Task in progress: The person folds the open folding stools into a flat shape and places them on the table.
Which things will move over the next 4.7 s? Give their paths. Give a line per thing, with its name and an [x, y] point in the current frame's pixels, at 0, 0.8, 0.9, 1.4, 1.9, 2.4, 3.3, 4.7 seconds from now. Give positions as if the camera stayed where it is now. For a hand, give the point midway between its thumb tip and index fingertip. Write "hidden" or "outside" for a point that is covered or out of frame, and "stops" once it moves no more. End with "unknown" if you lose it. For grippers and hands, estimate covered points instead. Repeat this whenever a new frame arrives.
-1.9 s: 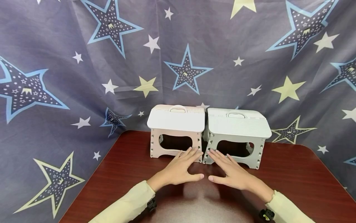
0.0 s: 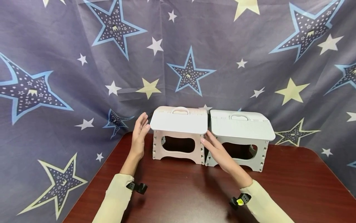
pink folding stool: [179, 133] [179, 133] [179, 133] [176, 134] [174, 137] stops
left hand: [143, 119] [148, 131] [148, 131] [148, 132] [144, 134] [143, 136] [145, 139] [145, 140]
right hand: [200, 133] [198, 135] [198, 135] [196, 136] [194, 139] [193, 140] [191, 142] [191, 143]

